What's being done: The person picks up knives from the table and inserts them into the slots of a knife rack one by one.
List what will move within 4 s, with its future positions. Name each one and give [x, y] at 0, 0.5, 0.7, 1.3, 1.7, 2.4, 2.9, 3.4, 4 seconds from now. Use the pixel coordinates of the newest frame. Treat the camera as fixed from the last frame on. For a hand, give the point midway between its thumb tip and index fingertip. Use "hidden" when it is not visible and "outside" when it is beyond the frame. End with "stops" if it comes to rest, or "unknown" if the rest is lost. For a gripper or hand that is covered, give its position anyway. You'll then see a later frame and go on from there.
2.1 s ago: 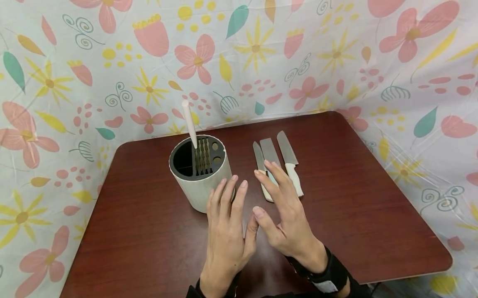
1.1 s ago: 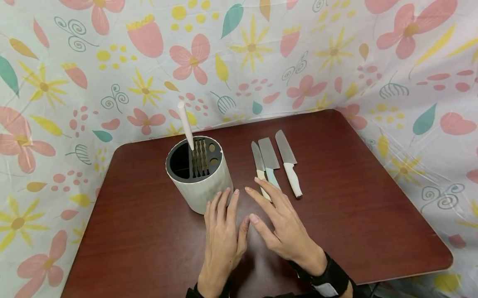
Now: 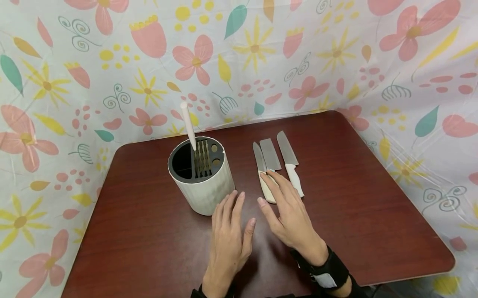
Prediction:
left hand: [256, 205] [261, 209] [264, 210] [270, 214] [275, 216] [286, 224] [293, 230] [298, 234] [299, 239]
right hand: [268, 188] [277, 180] [281, 179] [290, 175] [293, 177] [298, 180] [301, 182] stops

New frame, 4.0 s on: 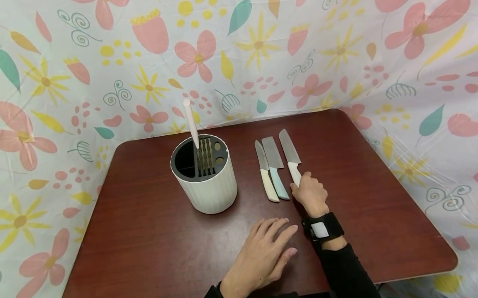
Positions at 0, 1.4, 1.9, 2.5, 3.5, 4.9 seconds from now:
white-handled santoku knife: [293, 161] [298, 149] [301, 144] [303, 142] [307, 135] [307, 144]
left hand: [304, 238] [300, 231] [295, 222] [301, 218] [295, 204] [299, 201]
right hand: [307, 181] [316, 161] [319, 148] [317, 144] [319, 133] [316, 138]

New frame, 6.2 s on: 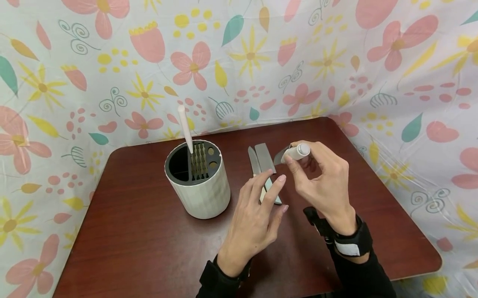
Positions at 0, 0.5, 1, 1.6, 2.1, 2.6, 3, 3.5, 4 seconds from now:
white-handled santoku knife: [286, 156] [279, 164] [278, 170] [277, 175] [274, 182] [271, 188] [269, 191] [272, 193] [271, 199]
left hand: [292, 191] [293, 190] [292, 192] [290, 194] [289, 197] [287, 200] [288, 202] [287, 202] [283, 204]
right hand: [296, 153] [289, 165] [289, 171] [287, 176] [285, 185] [283, 192] [279, 198] [279, 203] [276, 209]

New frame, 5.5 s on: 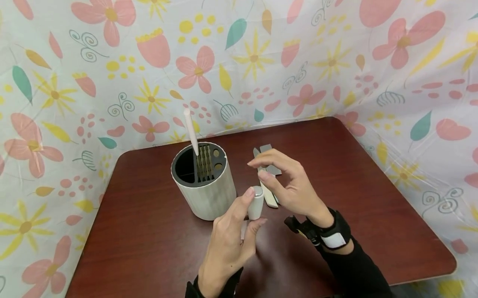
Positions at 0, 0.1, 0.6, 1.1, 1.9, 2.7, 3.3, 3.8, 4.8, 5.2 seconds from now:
white-handled santoku knife: [252, 218] [251, 218] [249, 217] [247, 215] [244, 215] [241, 211] [235, 207] [229, 206] [220, 194] [214, 191]
left hand: [267, 206] [266, 205] [263, 203] [261, 201] [258, 202] [253, 199] [245, 201] [237, 205] [211, 211] [199, 218]
right hand: [262, 170] [256, 167] [240, 161] [232, 161] [227, 157] stops

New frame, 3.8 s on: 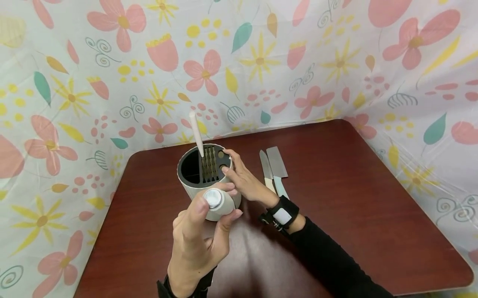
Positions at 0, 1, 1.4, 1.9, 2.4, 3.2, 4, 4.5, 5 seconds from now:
white-handled santoku knife: [226, 206] [218, 194] [212, 191] [202, 185] [201, 171] [202, 162] [202, 153] [205, 146] [207, 142]
left hand: [234, 205] [209, 210] [197, 216] [179, 221] [181, 204] [194, 173] [201, 147] [205, 135] [207, 124]

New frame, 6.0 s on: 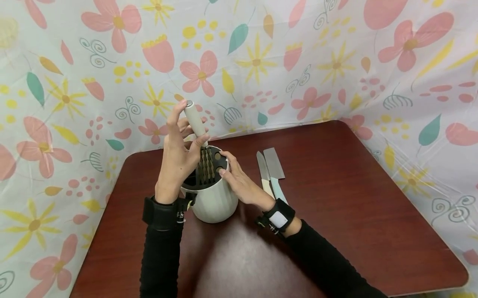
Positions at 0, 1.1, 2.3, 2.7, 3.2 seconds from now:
left hand: [205, 121] [206, 109] [207, 115] [208, 119] [211, 123]

